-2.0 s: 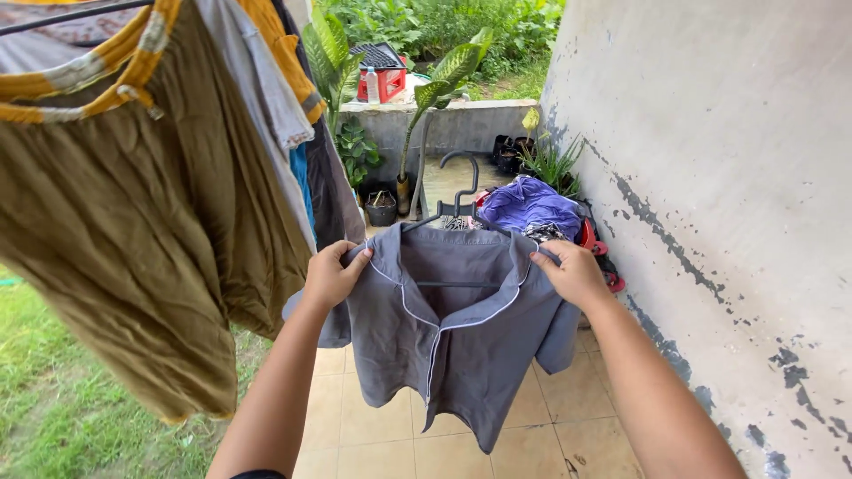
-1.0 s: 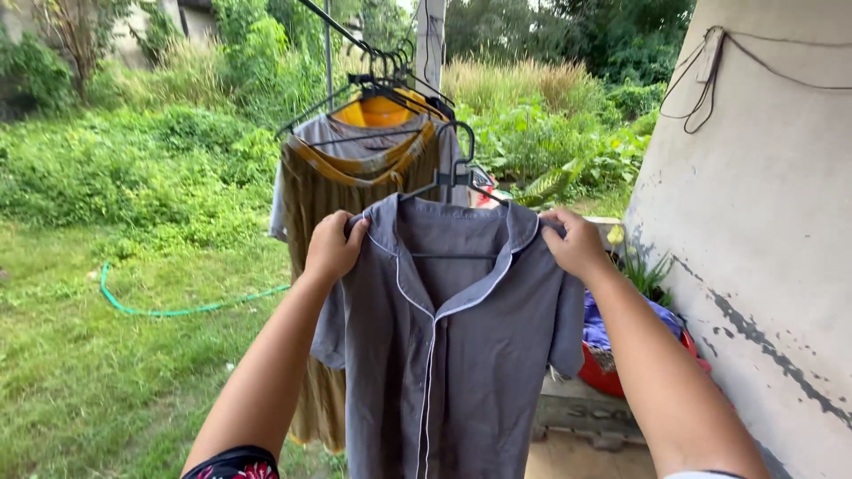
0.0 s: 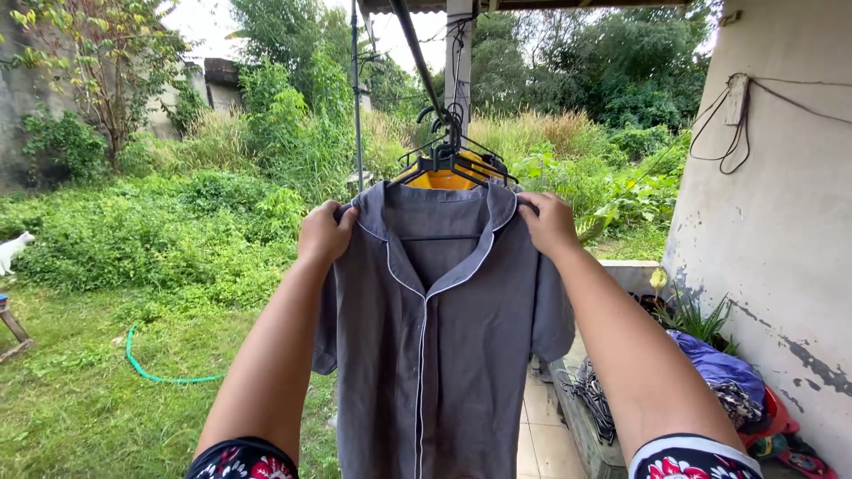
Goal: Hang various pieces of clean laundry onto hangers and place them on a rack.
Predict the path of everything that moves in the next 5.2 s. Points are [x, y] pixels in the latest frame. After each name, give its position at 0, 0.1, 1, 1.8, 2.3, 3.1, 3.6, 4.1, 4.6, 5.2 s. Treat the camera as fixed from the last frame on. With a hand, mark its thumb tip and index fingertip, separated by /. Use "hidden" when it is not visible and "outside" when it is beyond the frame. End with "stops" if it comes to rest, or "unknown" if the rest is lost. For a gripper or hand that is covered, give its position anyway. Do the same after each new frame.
grey pajama shirt with white piping: [433, 335] [425, 333] [426, 302] [476, 352] [476, 352] hidden hidden hidden hidden hidden
left hand: [355, 210]/[340, 210] [353, 211]/[340, 208] [448, 328]/[433, 309] [691, 437]/[682, 434] [687, 392]/[682, 393] [653, 343]/[649, 345] [626, 348]/[623, 351] [589, 352]/[585, 353] [579, 367]/[573, 366] [577, 366]/[577, 371]
right hand: [518, 208]/[518, 196] [515, 211]/[515, 197] [533, 300]/[535, 277] [773, 446]/[764, 438] [757, 395]/[751, 394] [702, 331]/[697, 331] [654, 329]/[650, 330] [610, 328]/[606, 328] [583, 341]/[579, 342] [585, 336]/[582, 337]

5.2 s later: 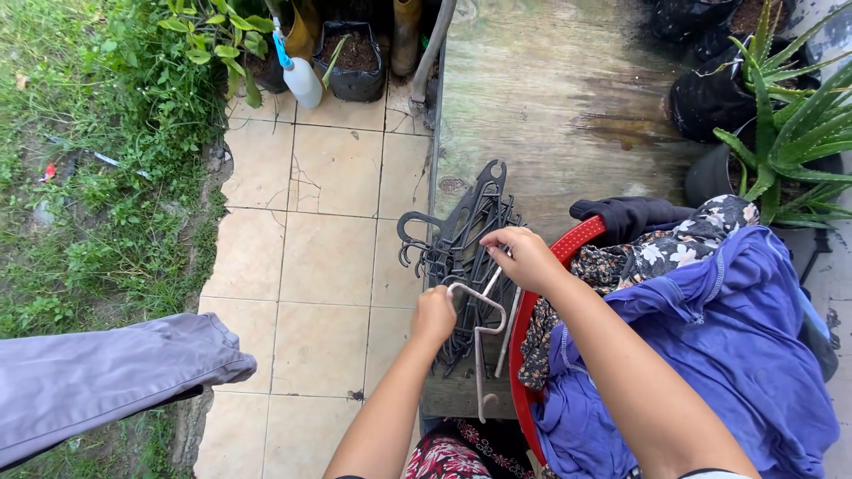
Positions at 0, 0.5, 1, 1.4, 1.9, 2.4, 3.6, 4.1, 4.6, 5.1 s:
white plastic hanger: [493, 319] [462, 287] [585, 333] [740, 311] [778, 355] outside outside hidden outside outside
purple T-shirt: [699, 353] [699, 353] [699, 353] [699, 353] [653, 372] [707, 395] [768, 433] outside outside outside
left hand: [449, 290]/[448, 296] [384, 283]/[386, 281] [618, 344]/[619, 331] [725, 476]/[729, 463] outside outside/[840, 477] outside outside outside outside
right hand: [489, 251]/[482, 242] [529, 277]/[521, 253] [699, 365]/[706, 359] outside outside outside outside unknown

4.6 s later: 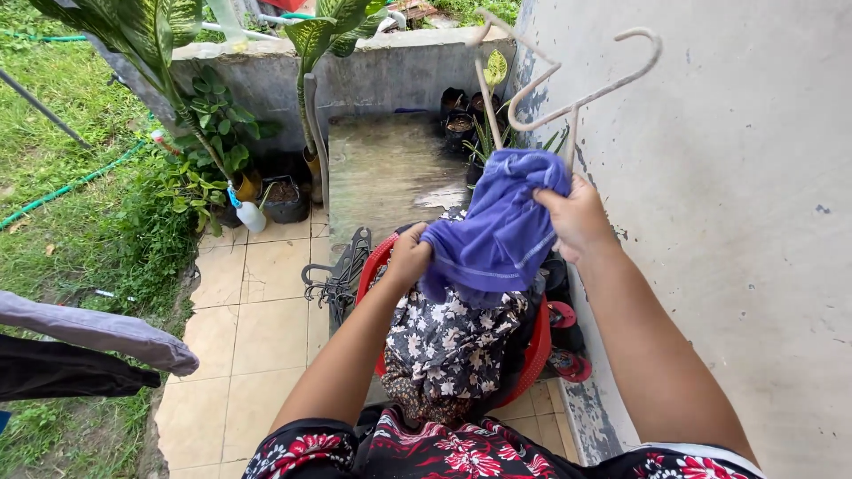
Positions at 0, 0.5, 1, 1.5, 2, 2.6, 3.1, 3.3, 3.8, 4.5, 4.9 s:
white plastic hanger: [528, 113] [441, 189] [516, 157] [563, 145] [507, 216] [452, 258] [414, 236] [397, 231] [386, 234] [410, 245] [420, 234]
purple T-shirt: [495, 226] [456, 284] [479, 280] [482, 271] [432, 279] [441, 287] [415, 290] [375, 296] [364, 307] [410, 291] [412, 281]
left hand: [434, 235]/[443, 235] [456, 254]/[459, 253] [435, 284]/[426, 284] [383, 259]/[381, 253] [365, 249]/[371, 213] [409, 274]/[423, 244] [385, 240]/[384, 237] [370, 226]/[368, 228] [359, 221]/[360, 230] [374, 250]/[372, 248] [393, 233]/[392, 229]
right hand: [531, 187]/[533, 174] [474, 257]/[488, 246] [524, 226]/[541, 220] [570, 215]/[587, 212] [561, 255]/[575, 260] [503, 284]/[527, 271] [452, 251]/[454, 236] [408, 303]/[400, 290] [394, 311]/[403, 300] [519, 262]/[507, 251] [522, 240]/[514, 233]

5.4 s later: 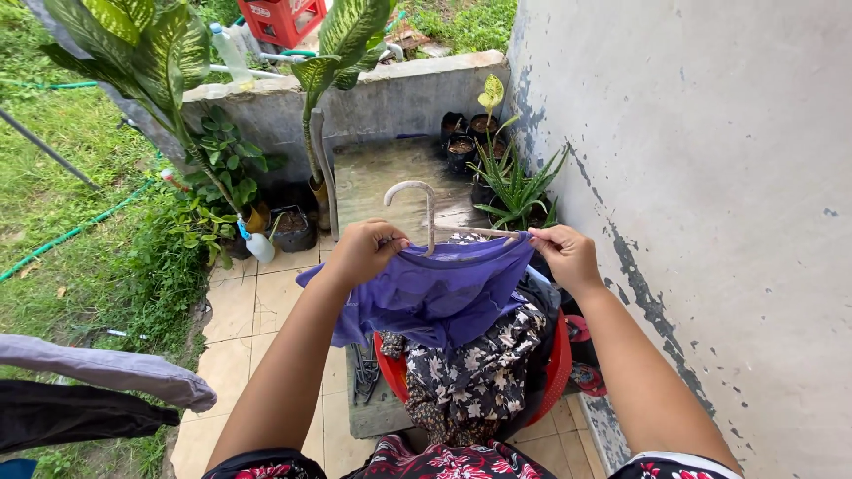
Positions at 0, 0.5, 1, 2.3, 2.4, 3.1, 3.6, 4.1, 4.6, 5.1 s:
white plastic hanger: [433, 243] [429, 242] [394, 215] [435, 239] [446, 247] [483, 439] outside outside outside hidden
purple T-shirt: [429, 290] [428, 285] [438, 257] [441, 278] [448, 285] [486, 406] outside outside outside outside
left hand: [406, 243]/[405, 239] [406, 238]/[409, 234] [375, 203]/[372, 197] [360, 241]/[351, 235] [339, 236]/[336, 230] [356, 380]/[362, 364] outside outside outside outside
right hand: [532, 238]/[530, 230] [517, 225]/[516, 216] [557, 234]/[548, 222] [549, 270]/[545, 268] [568, 277]/[564, 271] [618, 352]/[614, 345] [593, 424]/[591, 417] outside outside outside

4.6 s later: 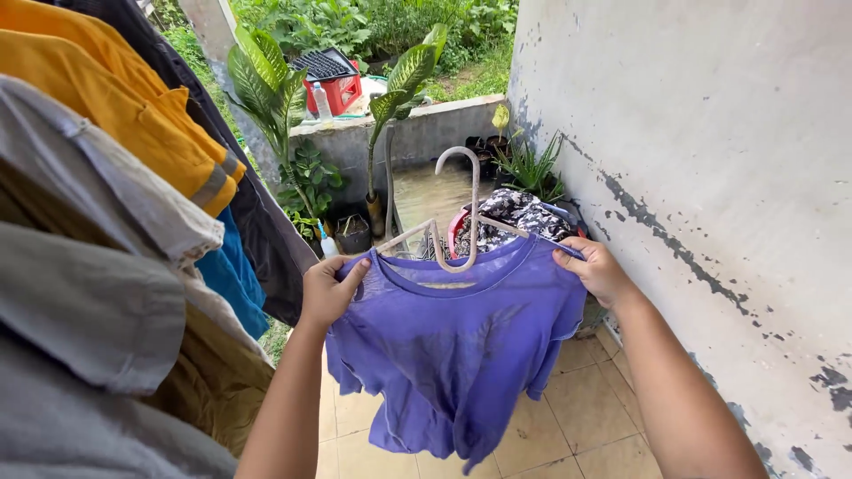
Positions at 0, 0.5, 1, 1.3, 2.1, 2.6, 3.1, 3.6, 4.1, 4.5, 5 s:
white plastic hanger: [455, 255] outside outside hidden hidden hidden hidden hidden hidden hidden hidden
purple T-shirt: [450, 339] outside outside outside outside outside outside [57, 429] outside outside outside
left hand: [367, 261]/[360, 262] [370, 435]/[356, 434] outside outside unknown
right hand: [554, 254]/[550, 257] [620, 388]/[612, 381] outside/[574, 469] outside outside outside outside/[107, 475] outside outside outside outside

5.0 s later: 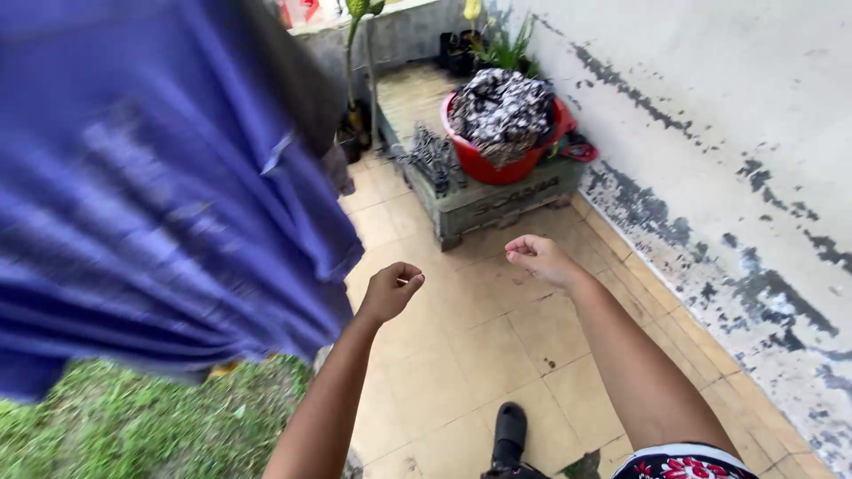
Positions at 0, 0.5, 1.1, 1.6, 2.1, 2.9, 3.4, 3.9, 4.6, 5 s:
thin black plastic hanger: hidden hidden hidden hidden hidden [421, 146] [422, 146] [421, 135] [427, 90] [477, 67]
left hand: [422, 278]/[418, 278] [478, 186]/[475, 190] [458, 96]/[456, 101] [445, 82]/[443, 87] [428, 92]/[426, 97] [408, 146]/[404, 149] [410, 147]/[410, 149] [398, 135]/[401, 139] [404, 79]/[403, 81] [436, 100]/[433, 102]
right hand: [508, 256]/[507, 251] [551, 169]/[548, 170] [513, 86]/[510, 88] [492, 65]/[489, 69] [452, 69]/[449, 72] [412, 127]/[408, 131] [410, 118]/[407, 120] [413, 98]/[410, 100] [440, 79]/[442, 80] [498, 63]/[499, 66]

